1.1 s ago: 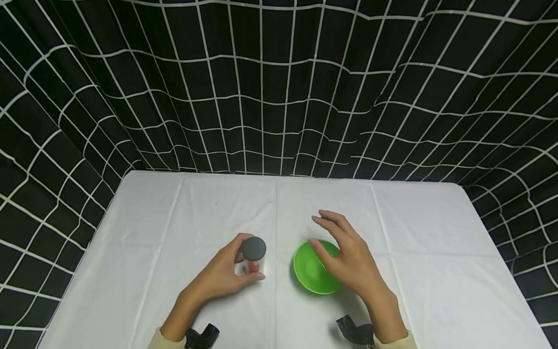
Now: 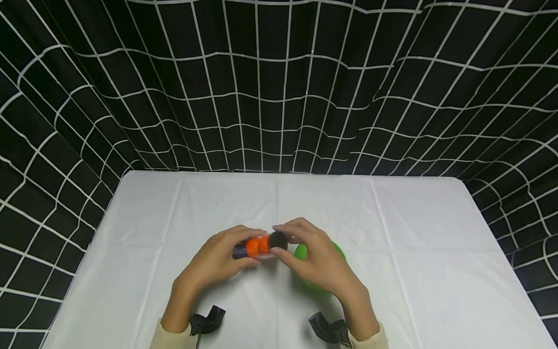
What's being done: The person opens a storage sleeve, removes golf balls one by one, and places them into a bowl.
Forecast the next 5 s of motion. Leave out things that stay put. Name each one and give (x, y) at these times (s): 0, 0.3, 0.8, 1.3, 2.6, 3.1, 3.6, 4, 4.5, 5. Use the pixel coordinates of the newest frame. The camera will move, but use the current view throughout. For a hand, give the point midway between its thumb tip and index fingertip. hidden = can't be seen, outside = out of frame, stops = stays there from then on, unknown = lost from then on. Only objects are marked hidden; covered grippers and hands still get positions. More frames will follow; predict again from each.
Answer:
clear plastic storage sleeve: (255, 248) (252, 251) (247, 249) (241, 244) (240, 249) (238, 248) stops
dark gray sleeve cap: (277, 242) (275, 247) (273, 249) (267, 245) (271, 248) (270, 248) (278, 233) (266, 240) (253, 258) (255, 262)
orange golf ball: (264, 245) (262, 249) (260, 249) (255, 244) (256, 248) (255, 248) (248, 239) stops
orange golf ball: (253, 248) (247, 252) (244, 248) (239, 243) (238, 249) (235, 247) (228, 243) stops
blue golf ball: (242, 251) (234, 253) (230, 252) hidden hidden hidden (212, 250) stops
left hand: (276, 244) (271, 244) (267, 243) (261, 240) (261, 243) (259, 241) (254, 239) stops
right hand: (284, 236) (282, 241) (281, 245) (274, 241) (278, 243) (279, 242) (284, 230) (275, 236) (265, 252) (270, 256)

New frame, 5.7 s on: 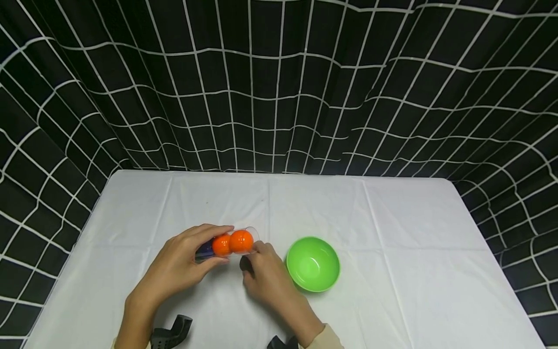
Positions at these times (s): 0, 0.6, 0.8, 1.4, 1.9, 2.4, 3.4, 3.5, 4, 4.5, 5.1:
orange golf ball: (242, 241) (244, 243) (246, 242) (246, 243) (243, 241) (248, 242) (268, 245) (274, 243) (298, 242) (311, 247) (311, 253)
blue golf ball: (207, 250) (208, 249) (208, 249) (204, 247) (199, 238) (201, 240) (199, 245) (199, 247) (203, 247) stops
right hand: (262, 258) (256, 249) (269, 239) (281, 234) (274, 235) (272, 236) (283, 234) (286, 236) (307, 235) (317, 240) (317, 246)

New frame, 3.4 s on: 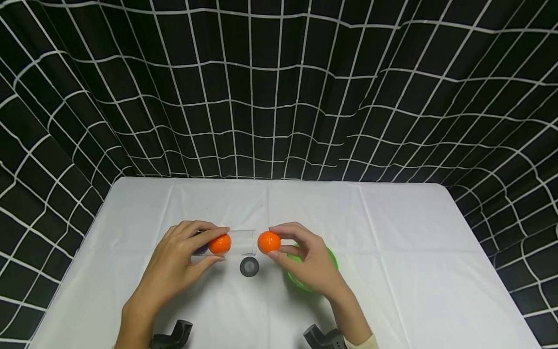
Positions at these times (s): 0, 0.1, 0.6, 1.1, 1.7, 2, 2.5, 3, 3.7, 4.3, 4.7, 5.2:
clear plastic storage sleeve: (221, 243) (222, 245) (225, 244) (226, 245) (227, 245) (227, 245) (227, 246) (229, 246) (234, 249) stops
orange golf ball: (269, 242) (274, 240) (297, 239) (309, 245) (309, 252) (309, 257) (304, 262) stops
orange golf ball: (220, 243) (221, 245) (225, 243) (228, 243) (228, 245) (227, 245) (227, 246) (229, 246) (234, 250) (236, 249) (254, 250) (271, 254)
blue golf ball: (201, 246) (201, 249) (205, 248) (206, 249) (206, 249) (206, 249) (207, 249) (207, 250) (211, 246) (211, 244) (223, 246) (247, 251)
left hand: (243, 238) (244, 240) (246, 241) (248, 241) (249, 241) (249, 241) (249, 241) (249, 241) (253, 245) stops
right hand: (282, 236) (285, 237) (306, 237) (316, 242) (316, 248) (314, 252) (315, 251) (314, 244) (296, 244) (285, 246) stops

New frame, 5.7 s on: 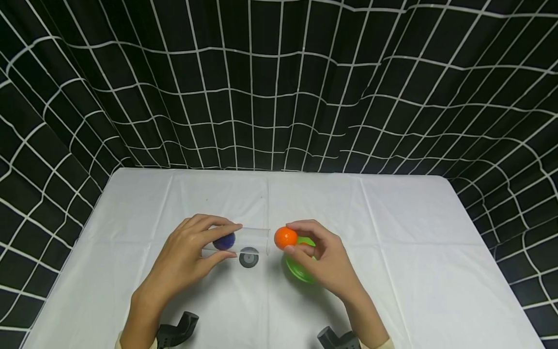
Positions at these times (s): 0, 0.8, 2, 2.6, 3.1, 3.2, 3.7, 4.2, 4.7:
orange golf ball: (286, 238) (306, 242) (303, 255) stops
blue golf ball: (224, 238) (213, 239) (216, 240) (216, 239) (215, 238) (217, 238) (239, 240) (269, 241) (273, 242)
right hand: (297, 233) (311, 238) (313, 244) (308, 234) (294, 237) (292, 237) (289, 238) stops

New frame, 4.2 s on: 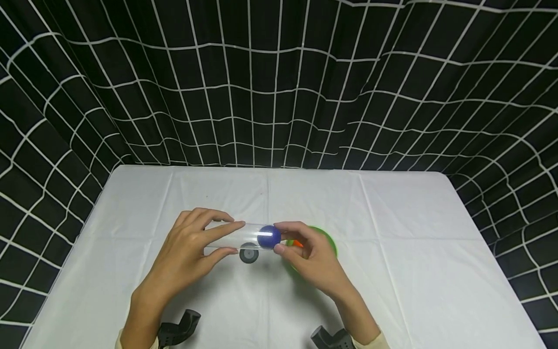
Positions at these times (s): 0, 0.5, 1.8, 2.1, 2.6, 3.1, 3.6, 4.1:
clear plastic storage sleeve: (239, 235) (239, 235) (233, 233) (233, 232) (233, 232) (233, 232) (234, 231) (226, 227)
blue golf ball: (269, 237) (273, 238) (301, 233) (302, 238) (302, 248) (302, 252) (302, 259) (302, 259)
left hand: (257, 233) (257, 233) (251, 228) (250, 228) (251, 228) (251, 228) (251, 228) (244, 222)
right hand: (287, 233) (287, 232) (310, 229) (309, 234) (307, 245) (308, 248) (312, 240) (314, 231)

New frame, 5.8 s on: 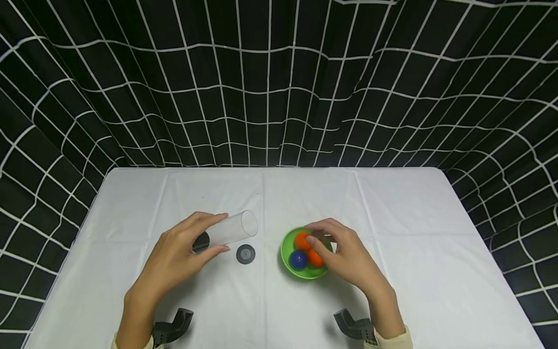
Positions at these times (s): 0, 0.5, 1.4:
clear plastic storage sleeve: (225, 231) (224, 232) (212, 237)

